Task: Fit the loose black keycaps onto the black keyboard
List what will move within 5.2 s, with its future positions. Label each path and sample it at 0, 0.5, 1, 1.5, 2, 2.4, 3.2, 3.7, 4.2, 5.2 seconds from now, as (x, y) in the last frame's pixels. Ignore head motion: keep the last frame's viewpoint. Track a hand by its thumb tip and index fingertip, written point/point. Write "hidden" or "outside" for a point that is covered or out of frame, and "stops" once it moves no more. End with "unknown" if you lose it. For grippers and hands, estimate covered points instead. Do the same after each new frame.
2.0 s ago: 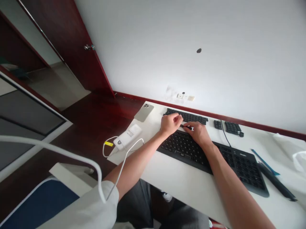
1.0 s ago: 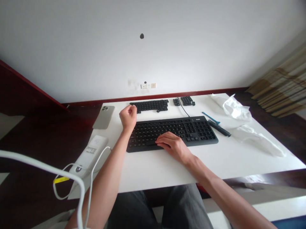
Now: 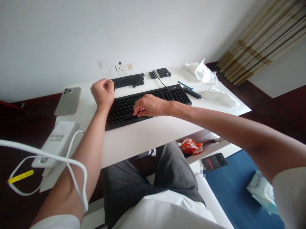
left hand: (110, 82)/(106, 91) (114, 83)/(110, 92) (116, 83)/(112, 92) (116, 82)/(111, 92) (117, 82)/(111, 92) (117, 83)/(111, 92) (131, 101)/(131, 104) (135, 125)/(137, 110) (137, 125)/(140, 115) (138, 125)/(143, 112)
right hand: (140, 114)/(136, 117) (139, 115)/(138, 115) (138, 115)/(137, 116) (139, 114)/(136, 116) (139, 114)/(136, 118) (139, 112)/(139, 119) (139, 113)/(137, 119) (138, 112)/(136, 115) (144, 89)/(140, 92) (148, 87)/(145, 88)

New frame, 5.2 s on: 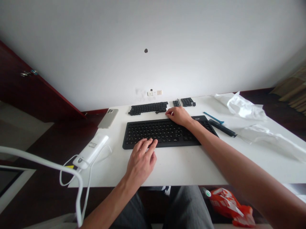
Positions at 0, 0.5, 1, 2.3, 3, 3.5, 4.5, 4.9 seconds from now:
left hand: (152, 151)/(158, 140) (149, 152)/(158, 140) (149, 151)/(157, 140) (149, 152)/(156, 141) (142, 145)/(130, 131) (140, 139)/(132, 127) (125, 111)/(125, 108) (125, 111)/(125, 110)
right hand: (169, 115)/(166, 115) (169, 115)/(166, 116) (169, 115)/(166, 116) (169, 115)/(166, 116) (164, 116)/(170, 121) (168, 115)/(174, 119) (167, 114)/(173, 120) (167, 114)/(169, 116)

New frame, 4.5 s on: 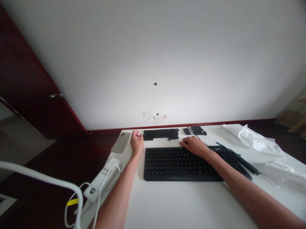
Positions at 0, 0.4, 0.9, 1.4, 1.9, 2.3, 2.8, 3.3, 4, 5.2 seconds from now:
small black keycap: (169, 139) (169, 139) (170, 139) (169, 140) (174, 145) (187, 166) (188, 171) stops
right hand: (181, 142)/(187, 149) (181, 143)/(182, 144) (173, 142)/(169, 140) (170, 141)/(169, 141) (174, 147)/(172, 145) (190, 170)/(187, 165) (192, 177)/(189, 172) (188, 174)/(189, 173) (189, 173)/(190, 165) (189, 173)/(174, 146)

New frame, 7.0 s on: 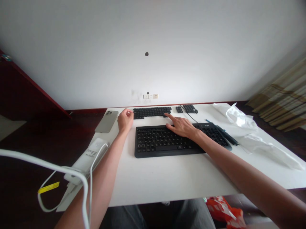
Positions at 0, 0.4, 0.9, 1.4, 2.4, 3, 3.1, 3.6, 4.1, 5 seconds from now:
small black keycap: (165, 116) (166, 117) (172, 120) (177, 119) (185, 145) stops
right hand: (168, 124)/(166, 113) (168, 123)/(166, 117) (175, 120)/(172, 119) (178, 120)/(173, 116) (188, 144)/(183, 147) (188, 144)/(185, 148) (188, 145)/(186, 148) (187, 146)/(185, 141) (186, 146)/(182, 138) (186, 148)/(168, 124)

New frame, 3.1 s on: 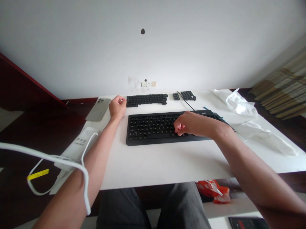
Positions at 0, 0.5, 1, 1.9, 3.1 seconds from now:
right hand: (181, 133)/(179, 136) (180, 134)/(179, 129) (179, 134)/(176, 126) (179, 136)/(162, 112) (165, 138)/(151, 115)

